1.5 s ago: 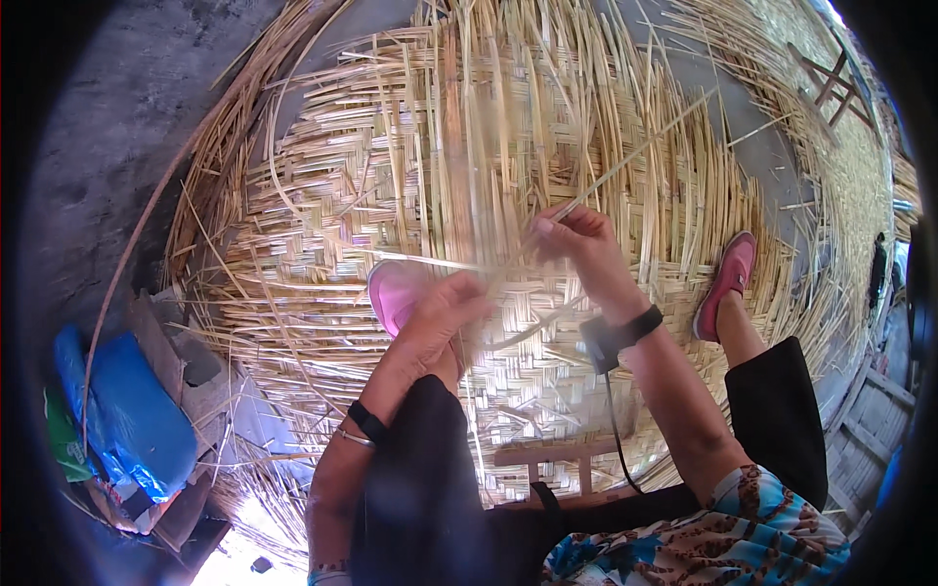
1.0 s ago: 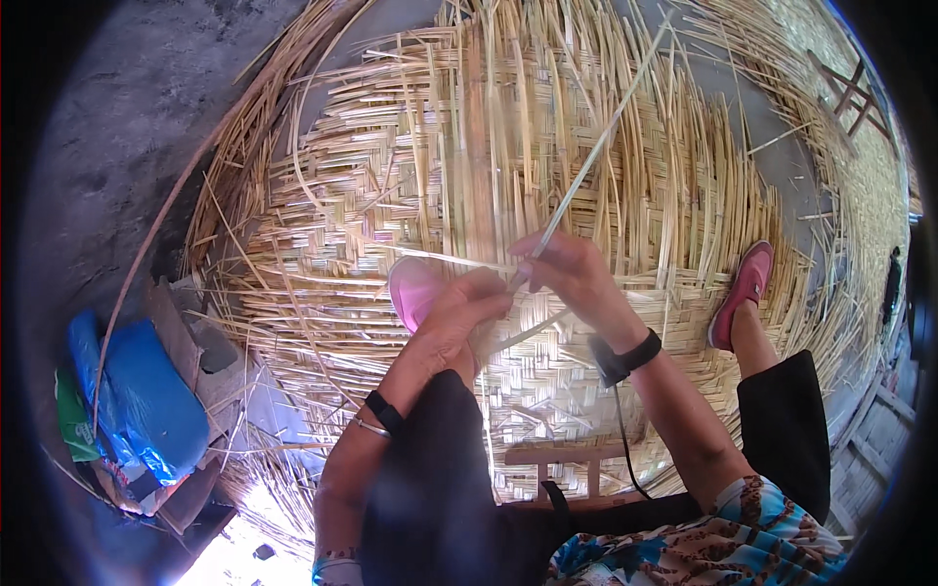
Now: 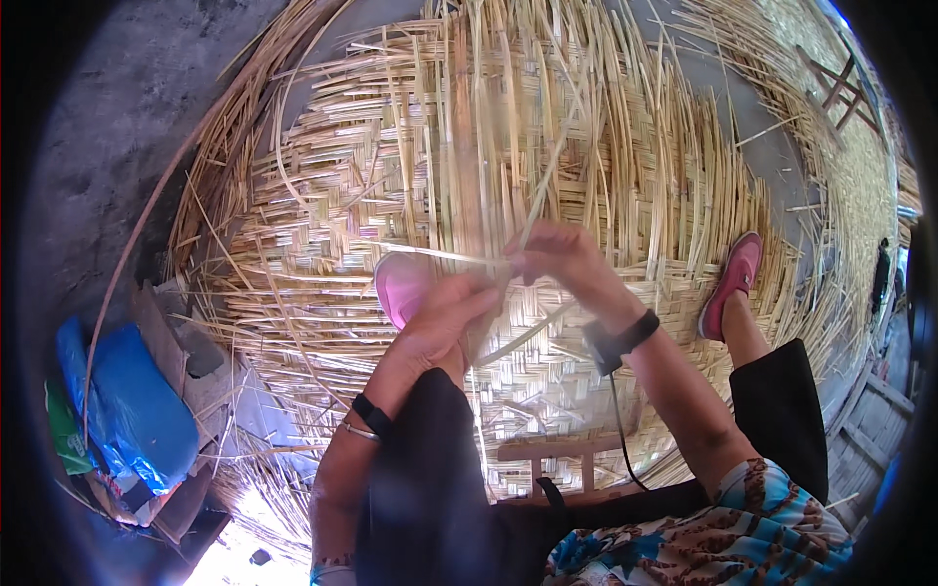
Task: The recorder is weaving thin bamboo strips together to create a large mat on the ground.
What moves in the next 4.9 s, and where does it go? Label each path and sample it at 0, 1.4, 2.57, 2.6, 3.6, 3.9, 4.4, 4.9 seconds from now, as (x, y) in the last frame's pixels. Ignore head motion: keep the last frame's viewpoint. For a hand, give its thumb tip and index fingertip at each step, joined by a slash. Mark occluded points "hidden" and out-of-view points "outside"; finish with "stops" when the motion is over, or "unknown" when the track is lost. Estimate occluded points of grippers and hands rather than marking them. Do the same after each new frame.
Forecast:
long flexible bamboo strip: (280, 164) (324, 208) (499, 70) (514, 69) (450, 122) (479, 97) (446, 94) (399, 202)
left hand: (498, 295)/(499, 292) (345, 242)/(351, 246) (445, 247)/(428, 183) (443, 243)/(429, 187) (428, 240)/(442, 226) (423, 237)/(439, 226) (433, 241)/(448, 229) (450, 242)/(461, 230)
right hand: (518, 258)/(513, 257) (544, 297)/(548, 292) (599, 242)/(595, 237) (609, 236)/(605, 231) (560, 213)/(555, 217) (561, 212)/(563, 223) (556, 228)/(548, 242) (535, 258)/(536, 274)

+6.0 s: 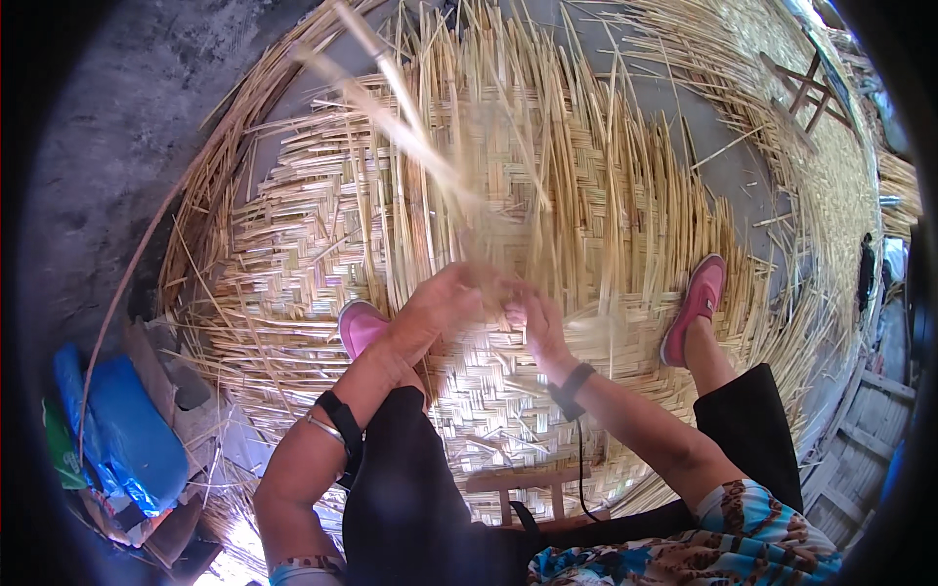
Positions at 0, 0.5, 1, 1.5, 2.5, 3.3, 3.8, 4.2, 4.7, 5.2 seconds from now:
long flexible bamboo strip: (403, 135) (323, 231) (332, 219) (321, 313) (250, 336) (256, 337) (245, 336) stops
left hand: (480, 294)/(493, 270) (438, 275)/(455, 289) (418, 266)/(441, 279) (467, 309)/(473, 276) (415, 312)/(401, 315) (416, 325)/(402, 321) stops
right hand: (523, 288)/(502, 283) (495, 306)/(484, 292) (496, 297)/(491, 287) (477, 313)/(481, 313) (542, 317)/(531, 283) (541, 281)/(545, 260) (509, 275)/(517, 281) (492, 231)/(511, 234) (487, 193)/(503, 186) (566, 125)/(557, 129)

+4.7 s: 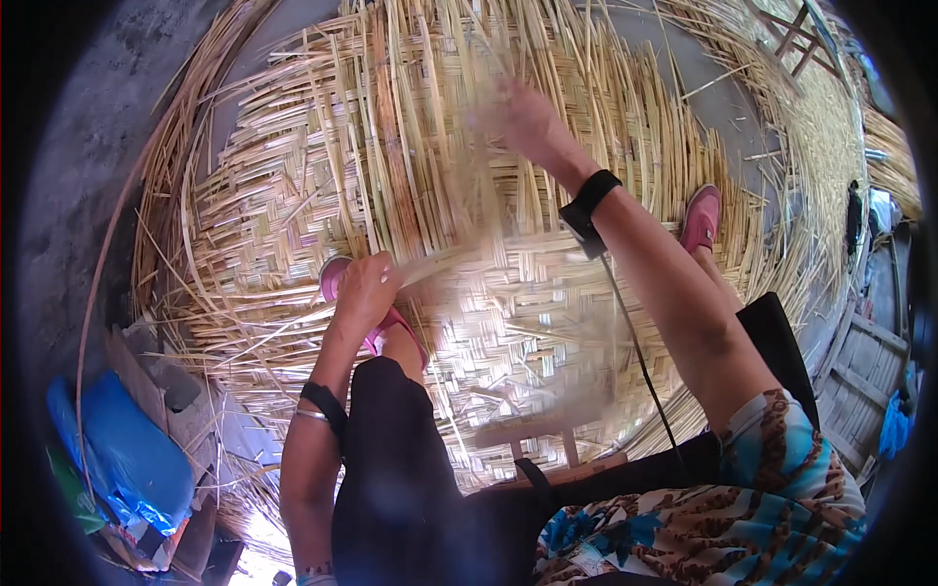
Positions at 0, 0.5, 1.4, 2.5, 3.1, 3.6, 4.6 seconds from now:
long flexible bamboo strip: (220, 315) (219, 320) (215, 307) (339, 41) (541, 66) (537, 40) (262, 163)
left hand: (404, 269)/(386, 276) (405, 273)/(389, 276) (401, 267)/(382, 269) (412, 255)/(409, 235) (434, 233)/(426, 219) (435, 235)/(436, 230) (378, 261)/(389, 245)
right hand: (471, 125)/(487, 117) (555, 49)/(545, 53) (512, 200)/(516, 196) (453, 223)/(451, 222) (480, 233)/(470, 231) (460, 219)/(454, 220) (450, 218)/(444, 205)

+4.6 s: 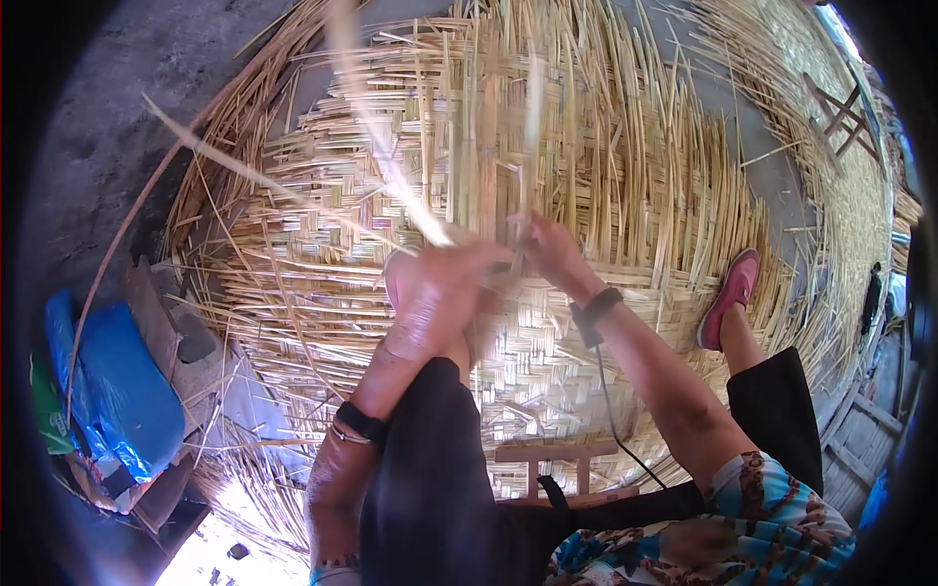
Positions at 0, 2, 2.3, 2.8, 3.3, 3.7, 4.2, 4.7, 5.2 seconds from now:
long flexible bamboo strip: (374, 132) (314, 180) (296, 187) (265, 224) (291, 192) (253, 221) (249, 257) stops
left hand: (467, 256)/(483, 244) (451, 258)/(445, 232) (460, 256)/(455, 252) (453, 268)/(443, 268) (447, 259)/(449, 241) (459, 258)/(450, 254) (463, 273)/(448, 275) (455, 282)/(444, 279) (445, 282)/(434, 275)
right hand: (526, 234)/(521, 221) (517, 220)/(519, 211) (525, 238)/(520, 234) (526, 256)/(526, 255) (528, 249)/(527, 251) (531, 249)/(525, 243) (566, 246)/(552, 235) (563, 285)/(555, 263) (544, 292)/(554, 272)

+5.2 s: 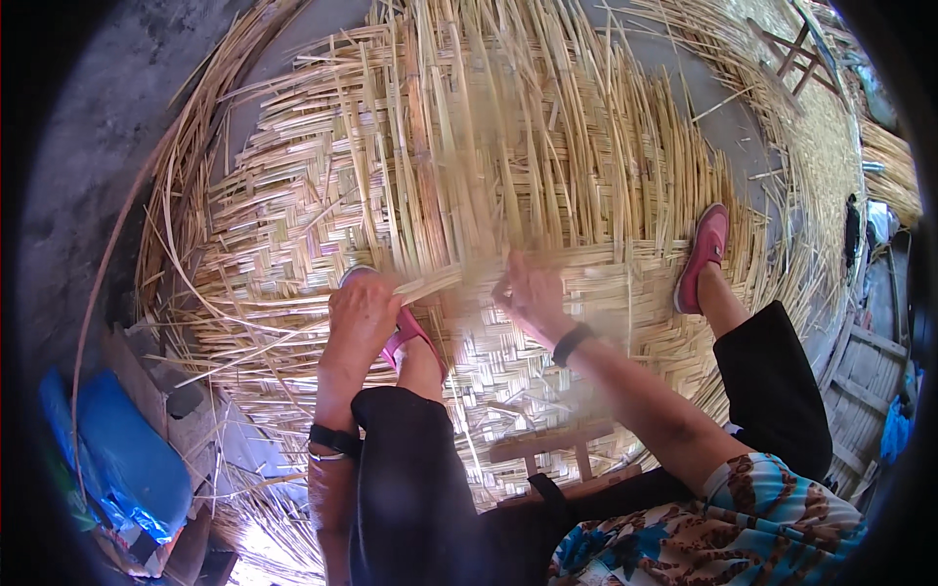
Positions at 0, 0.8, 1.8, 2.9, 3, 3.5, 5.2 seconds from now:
long flexible bamboo strip: (213, 311) (200, 291) (511, 142) (211, 275) (213, 275) hidden hidden
left hand: (399, 297)/(387, 293) (377, 291)/(373, 279) (417, 245)/(399, 233) (338, 273)/(333, 259) (340, 271)/(333, 257) (308, 333)/(302, 316) outside
right hand: (505, 287)/(511, 265) (410, 288)/(413, 274) (457, 278)/(458, 270) (433, 242)/(426, 231) (464, 252)/(450, 232) (469, 278)/(453, 242) unknown

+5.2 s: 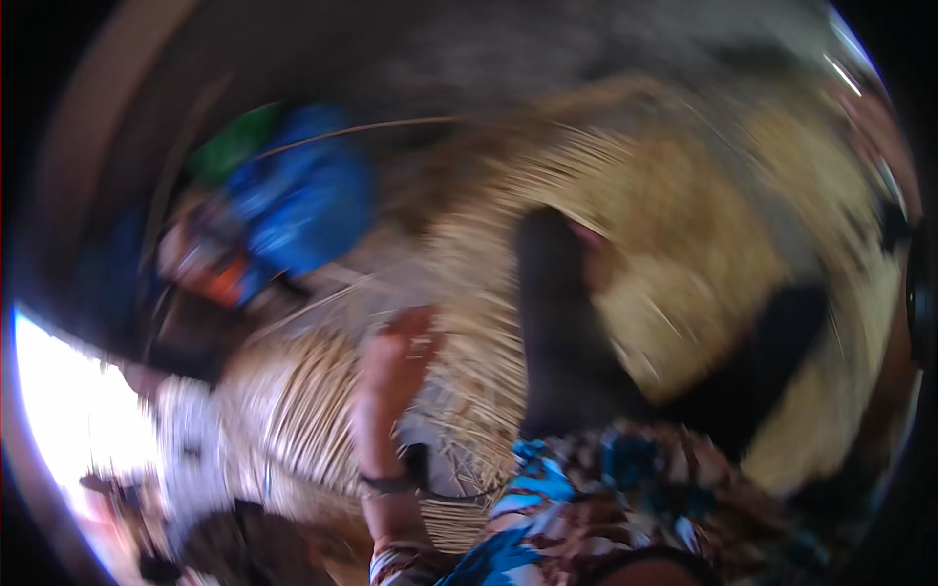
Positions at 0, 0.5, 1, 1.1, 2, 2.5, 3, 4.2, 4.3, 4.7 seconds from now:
bundle of bamboo strips: hidden (796, 430) (764, 462) (766, 464) (768, 462) (753, 468) (754, 467) (755, 456) (766, 440) (764, 426)
left hand: (439, 340)/(435, 313) (563, 197)/(566, 185) (568, 202)/(564, 199) (574, 201)/(567, 198) (592, 194)/(578, 188) (603, 192)/(587, 186) (619, 194)/(607, 188) (573, 176)/(571, 172) (556, 169)/(552, 164) (533, 162)/(529, 157)

